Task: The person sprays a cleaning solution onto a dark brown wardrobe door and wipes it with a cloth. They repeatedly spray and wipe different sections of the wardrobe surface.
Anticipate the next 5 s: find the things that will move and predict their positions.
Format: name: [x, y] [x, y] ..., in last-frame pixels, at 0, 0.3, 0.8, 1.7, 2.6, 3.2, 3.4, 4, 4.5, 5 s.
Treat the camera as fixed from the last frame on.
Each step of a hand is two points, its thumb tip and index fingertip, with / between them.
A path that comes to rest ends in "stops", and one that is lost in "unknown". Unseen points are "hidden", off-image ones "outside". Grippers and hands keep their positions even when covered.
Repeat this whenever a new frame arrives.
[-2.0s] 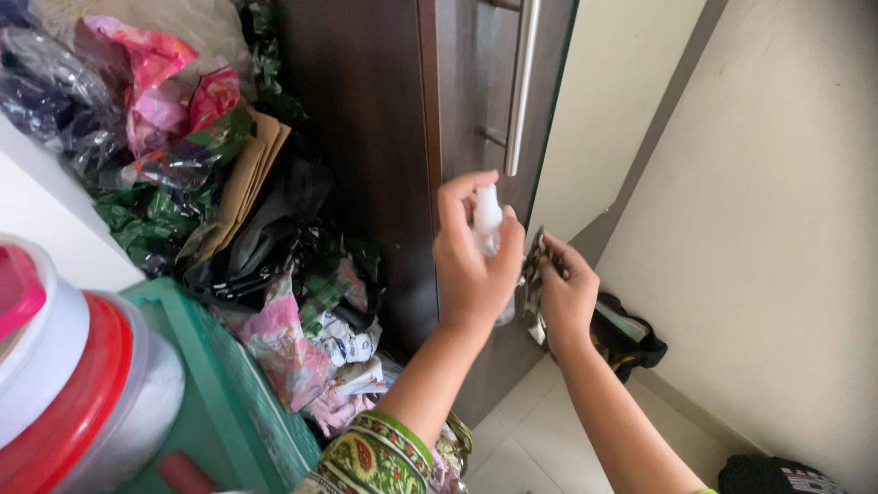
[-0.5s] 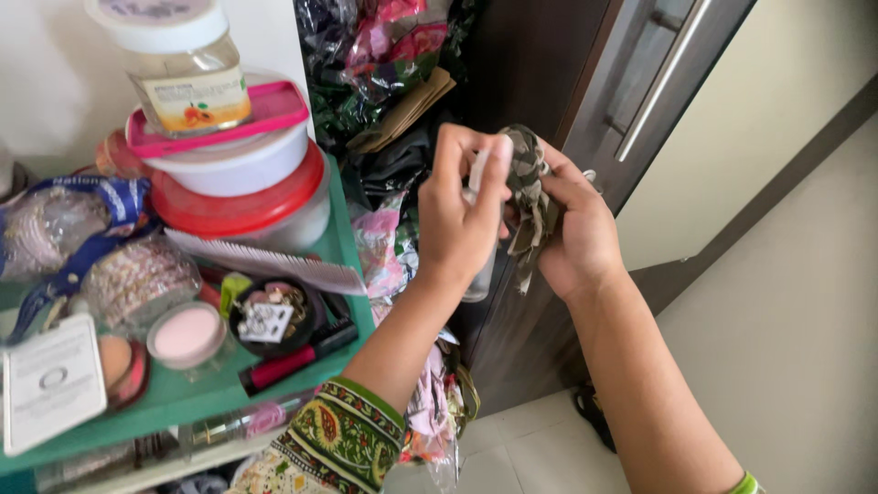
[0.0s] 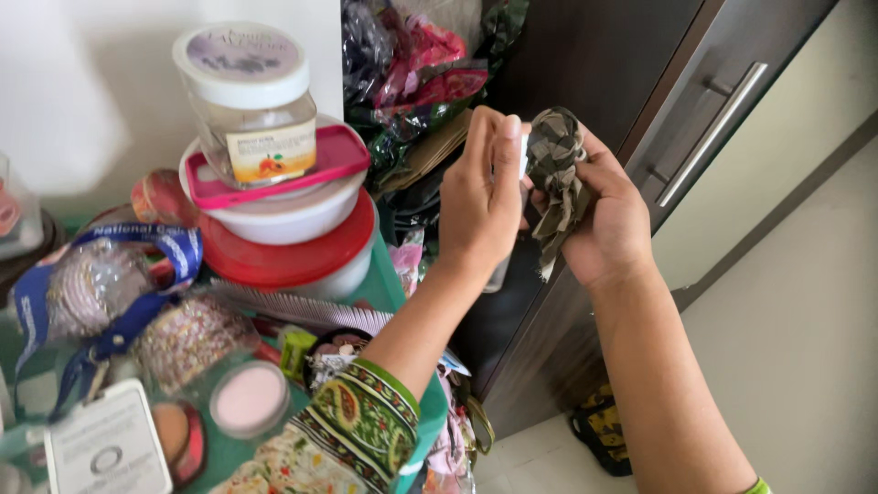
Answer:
small clear spray bottle: [505, 213] [493, 222] [494, 237] [518, 245] [602, 208] [587, 157] [593, 154] [643, 142] [660, 142] [660, 133]
camouflage cloth: [557, 176] [614, 165] [604, 147] [749, 240] outside outside outside outside outside outside
dark brown wardrobe door: [713, 206] [713, 206] [660, 164] [666, 186] [801, 170] [810, 164] [816, 170] [861, 168] [863, 165] [847, 151]
left hand: [515, 123]/[521, 140] [491, 138]/[501, 133] [481, 159]/[496, 155] [504, 162]/[509, 148] [605, 129]/[613, 116] [612, 86]/[628, 77] [620, 82]/[637, 74] [685, 69]/[702, 64] [712, 72]/[727, 66] [708, 64]/[722, 57]
right hand: [578, 160]/[558, 120] [671, 129]/[646, 121] [618, 91]/[622, 130] [763, 150]/[737, 158] outside outside outside outside outside outside

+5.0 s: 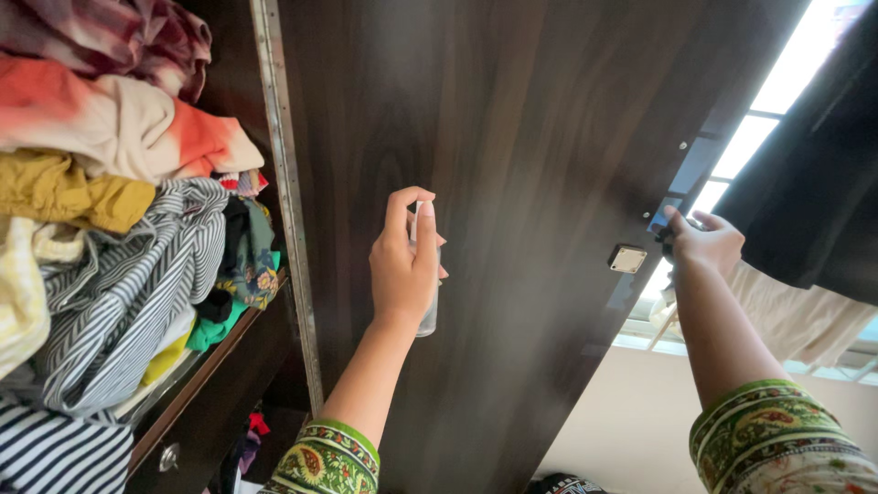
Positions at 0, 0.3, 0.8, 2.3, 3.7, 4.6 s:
small clear spray bottle: [427, 270] [405, 273] [384, 262] [393, 253] [230, 136] [234, 119]
camouflage cloth: [668, 240] [655, 233] [657, 228] [620, 237] [340, 55] [369, 58]
dark brown wardrobe door: [501, 220] [483, 220] [481, 216] [354, 126] stops
left hand: [431, 208]/[433, 199] [406, 212]/[409, 204] [389, 201]/[392, 193] [399, 195]/[402, 188] [233, 66]/[245, 60] [233, 50]/[245, 45]
right hand: [667, 210]/[694, 217] [655, 198]/[684, 214] [659, 192]/[675, 215] [666, 215]/[639, 206] [349, 94]/[322, 62] [370, 90]/[356, 63]

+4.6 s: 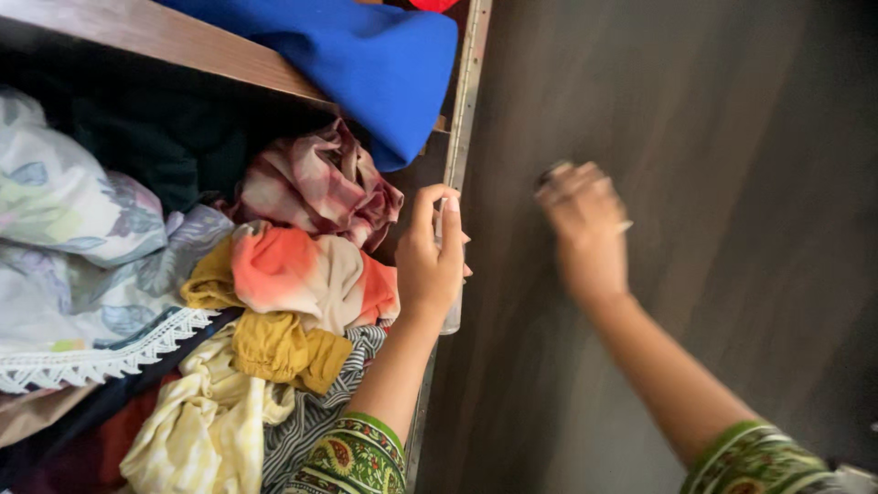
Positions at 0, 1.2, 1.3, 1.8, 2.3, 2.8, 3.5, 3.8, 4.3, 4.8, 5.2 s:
small clear spray bottle: [450, 266] [480, 254] [480, 249] [475, 251] [482, 258] [477, 247] [476, 250] [480, 251] [486, 252] [488, 256] [498, 252]
camouflage cloth: [562, 181] [545, 208] [538, 208] [540, 209] [537, 208] [580, 170] [638, 180] [597, 84] [732, 165] [726, 168] [721, 171]
left hand: [454, 203]/[456, 195] [466, 184]/[478, 187] [464, 179]/[477, 179] [448, 180]/[467, 184] [461, 190]/[478, 194] [446, 192]/[461, 179] [442, 194]/[455, 181] [448, 199]/[462, 186] [451, 199]/[465, 186] [455, 202]/[470, 188] [461, 198]/[476, 182]
right hand: [563, 211]/[549, 189] [548, 200]/[549, 167] [552, 196]/[548, 165] [558, 199]/[546, 166] [554, 192]/[543, 162] [584, 198]/[557, 172] [636, 211]/[619, 187] [611, 121]/[588, 102] [725, 200]/[709, 165] [737, 103]/[716, 55] [712, 208]/[695, 171]

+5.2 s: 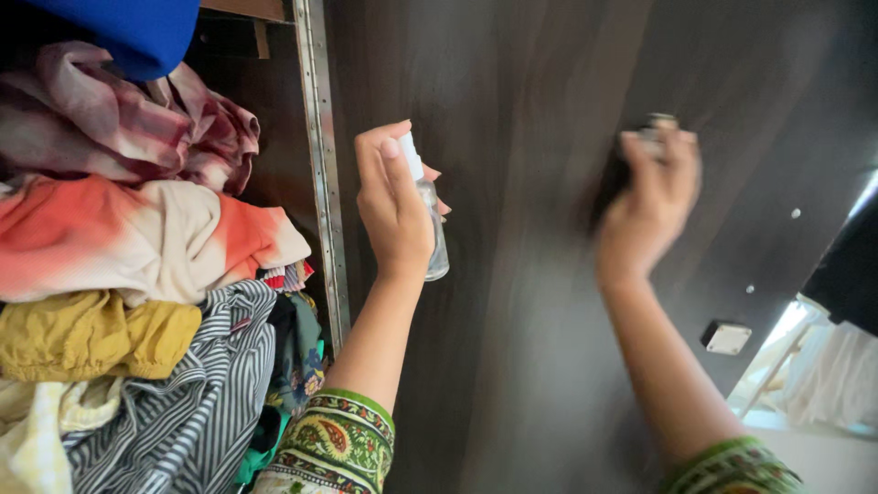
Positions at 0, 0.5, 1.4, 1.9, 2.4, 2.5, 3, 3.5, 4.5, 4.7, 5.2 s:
small clear spray bottle: [428, 207] [442, 204] [472, 188] [506, 178] [517, 178] [515, 173] [510, 180] [452, 216] [280, 287] [243, 294] [211, 331]
camouflage cloth: [653, 141] [778, 1] [734, 13] [657, 146] [844, 11] [831, 61] [664, 70] [735, 113] [360, 157] [304, 211] [259, 291]
left hand: [389, 142]/[408, 128] [402, 138]/[424, 123] [443, 115]/[465, 105] [483, 101]/[503, 91] [492, 101]/[512, 92] [491, 98]/[510, 89] [482, 105]/[501, 95] [420, 149]/[442, 139] [239, 231]/[268, 217] [206, 244]/[236, 232] [177, 280]/[209, 273]
right hand: [641, 179]/[629, 140] [789, 47]/outside [727, 62]/[707, 21] [655, 183]/[638, 140] [834, 56]/outside [820, 105]/[810, 40] [671, 113]/[646, 72] [721, 157]/[711, 110] [365, 198]/[347, 175] [289, 242]/[273, 217] [267, 314]/[247, 291]

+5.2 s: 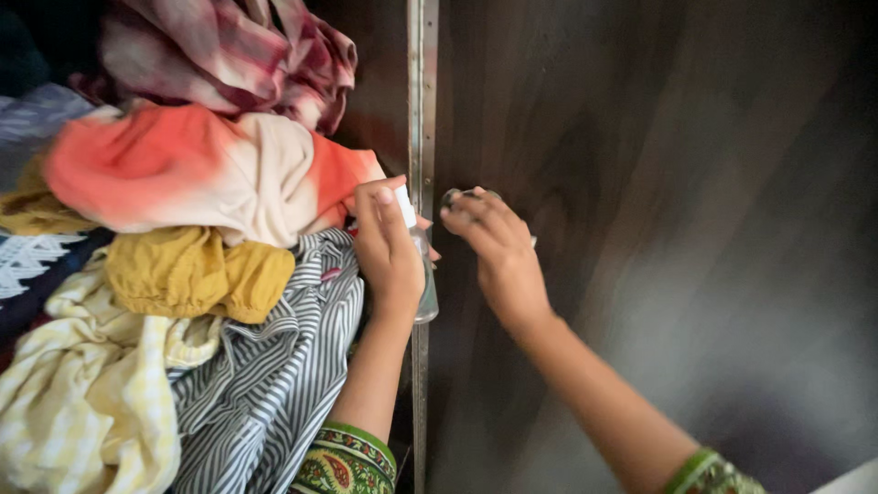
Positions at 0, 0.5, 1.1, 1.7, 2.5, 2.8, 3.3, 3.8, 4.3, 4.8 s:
small clear spray bottle: [418, 252] [418, 308] [436, 327] [433, 322] [424, 312] [423, 308] [435, 302] [454, 287] [479, 279] [499, 279]
camouflage cloth: [464, 207] [459, 280] [472, 288] [516, 154] [612, 87] [482, 184] [664, 127] [597, 247] [612, 149] [734, 137]
left hand: [385, 194]/[405, 186] [382, 257]/[405, 245] [410, 274]/[426, 265] [398, 277]/[411, 255] [386, 270]/[400, 248] [385, 265]/[398, 241] [397, 254]/[410, 232] [418, 237]/[431, 217] [446, 226]/[461, 206] [468, 227]/[483, 206]
right hand: [472, 234]/[451, 206] [476, 257]/[456, 232] [487, 262]/[467, 237] [520, 194]/[499, 167] [576, 115]/[555, 86] [466, 205]/[451, 175] [635, 160]/[614, 131] [582, 270]/[564, 247] [590, 180]/[572, 154] [707, 163]/[693, 133]

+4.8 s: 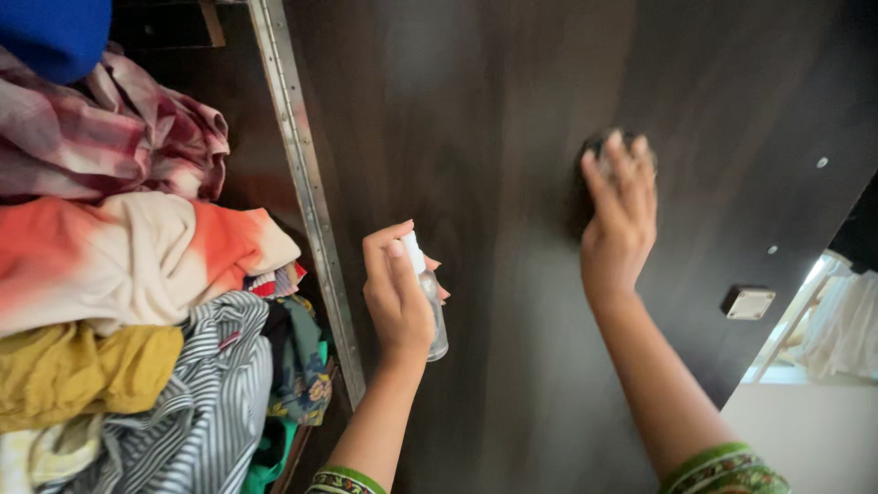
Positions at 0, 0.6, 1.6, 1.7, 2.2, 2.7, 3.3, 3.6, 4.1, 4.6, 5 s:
small clear spray bottle: [428, 294] [468, 288] [522, 284] [528, 283] [532, 275] [534, 278] [532, 281] [529, 285] [477, 319] [339, 383] [252, 437]
camouflage cloth: [615, 159] [574, 254] [660, 233] [702, 211] [643, 205] [728, 106] [821, 149] [766, 94] [755, 159] [424, 287] [303, 382]
left hand: [394, 245]/[410, 227] [431, 239]/[444, 221] [493, 233]/[504, 218] [500, 230]/[512, 215] [503, 221]/[514, 202] [502, 226]/[512, 207] [502, 229]/[512, 210] [497, 233]/[508, 214] [441, 271]/[454, 251] [299, 342]/[309, 319] [225, 387]/[240, 365]
right hand: [598, 182]/[583, 156] [567, 277]/[547, 250] [653, 258]/[636, 231] [694, 237]/[677, 203] [640, 236]/[616, 206] [708, 151]/[689, 118] [802, 181]/[796, 133] [752, 156]/[735, 106] [745, 194]/[744, 145] [434, 307]/[411, 287] [315, 358]/[297, 329]

